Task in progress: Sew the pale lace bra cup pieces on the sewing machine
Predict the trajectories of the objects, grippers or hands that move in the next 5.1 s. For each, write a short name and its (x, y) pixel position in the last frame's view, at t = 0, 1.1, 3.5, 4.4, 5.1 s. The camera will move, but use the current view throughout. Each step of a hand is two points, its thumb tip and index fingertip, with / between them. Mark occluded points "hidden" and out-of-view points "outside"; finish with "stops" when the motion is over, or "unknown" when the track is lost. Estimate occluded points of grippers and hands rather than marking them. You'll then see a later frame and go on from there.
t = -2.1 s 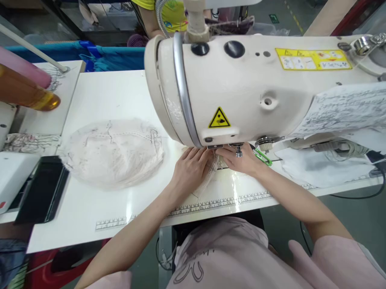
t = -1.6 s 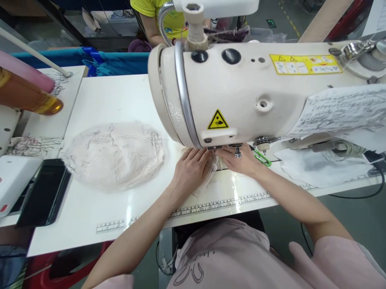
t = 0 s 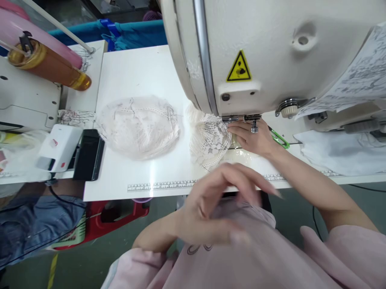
pale lace bra cup piece: (210, 138) (219, 139) (219, 138) (216, 138) (218, 136)

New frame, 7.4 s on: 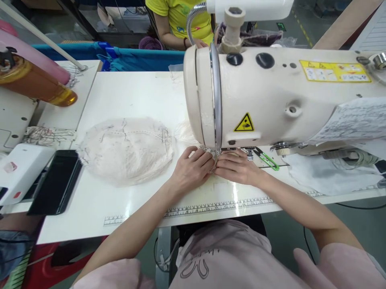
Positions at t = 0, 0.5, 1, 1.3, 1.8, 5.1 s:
pale lace bra cup piece: (211, 157) (211, 161) (211, 161) (213, 160) (216, 160) (189, 138)
left hand: (211, 163)/(211, 164) (209, 166)/(217, 155) (204, 165)/(215, 154) (211, 166)/(215, 152) (215, 166)/(217, 153) (215, 157)/(218, 155)
right hand: (219, 168)/(216, 171) (217, 171)/(214, 173) (216, 170)/(213, 172) (221, 166)/(216, 168) (230, 158)/(224, 160) (229, 157)/(222, 148)

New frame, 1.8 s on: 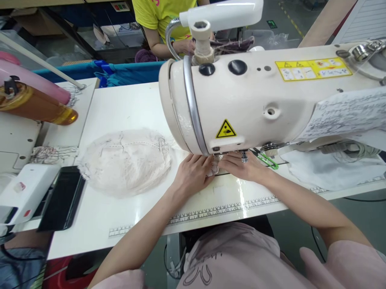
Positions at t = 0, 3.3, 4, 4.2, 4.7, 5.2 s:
pale lace bra cup piece: (212, 165) (184, 145) (182, 146) (182, 146) stops
left hand: (213, 170)/(215, 157) (212, 161)/(215, 159) stops
right hand: (227, 161)/(221, 163) (227, 159)/(219, 151) (223, 162)/(219, 153) (222, 164)/(218, 153) (220, 161)/(218, 152) (229, 156)/(224, 147)

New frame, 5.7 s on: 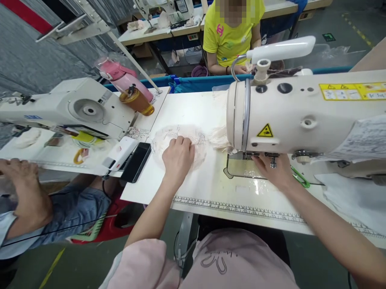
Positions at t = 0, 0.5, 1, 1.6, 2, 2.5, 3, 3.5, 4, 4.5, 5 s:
pale lace bra cup piece: (180, 147) (167, 147) (196, 161) (233, 178) (232, 170) (236, 174) (244, 186) (239, 182) (241, 179) (236, 174) (236, 173)
sheer pale mesh piece: hidden hidden hidden hidden (179, 179) (179, 145) stops
left hand: (191, 144)/(190, 144) (133, 141)/(134, 143) unknown
right hand: (256, 164)/(255, 153) (255, 159)/(253, 152) (256, 155)/(254, 157) (255, 162)/(246, 156) (249, 168)/(243, 167) (249, 166)/(244, 162) (249, 161)/(246, 162) (253, 159)/(249, 158) (258, 159)/(247, 156) (259, 157)/(253, 158) unknown

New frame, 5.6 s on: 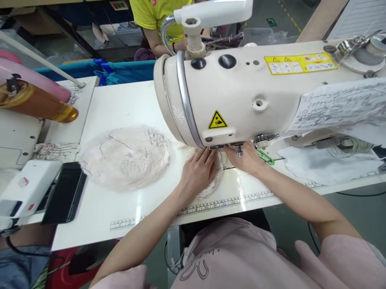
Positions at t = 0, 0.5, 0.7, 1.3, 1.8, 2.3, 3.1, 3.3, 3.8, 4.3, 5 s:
pale lace bra cup piece: (206, 170) (202, 167) (202, 164) (202, 160) (204, 159) (206, 161) (211, 163) (211, 163) (212, 163) (209, 162) (206, 161)
left hand: (216, 162)/(218, 149) (208, 195)/(218, 193) (206, 192)/(216, 186) (191, 175)/(193, 172) (211, 168)/(204, 175) (211, 164)/(211, 170) (213, 168)/(216, 162) (214, 168)/(216, 161) (215, 167)/(216, 160) (211, 166)/(218, 163) (197, 162)/(206, 164)

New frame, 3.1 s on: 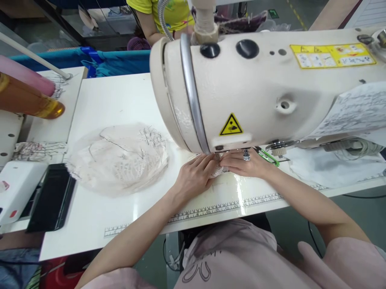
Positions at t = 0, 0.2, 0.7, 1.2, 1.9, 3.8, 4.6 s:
pale lace bra cup piece: (213, 165) (213, 165) (215, 164) (212, 163) (208, 162) (202, 157) (201, 156)
left hand: (216, 170)/(218, 164) (217, 171)/(218, 163) (217, 169)/(219, 162) (214, 169)/(221, 165) (199, 164)/(209, 167) (205, 159)/(211, 162) (202, 162)/(213, 155)
right hand: (226, 167)/(219, 166) (226, 165)/(219, 164) (227, 160)/(222, 160) (225, 163)/(220, 162) (219, 163)/(212, 165) (226, 154)/(216, 153) (218, 162)/(211, 165)

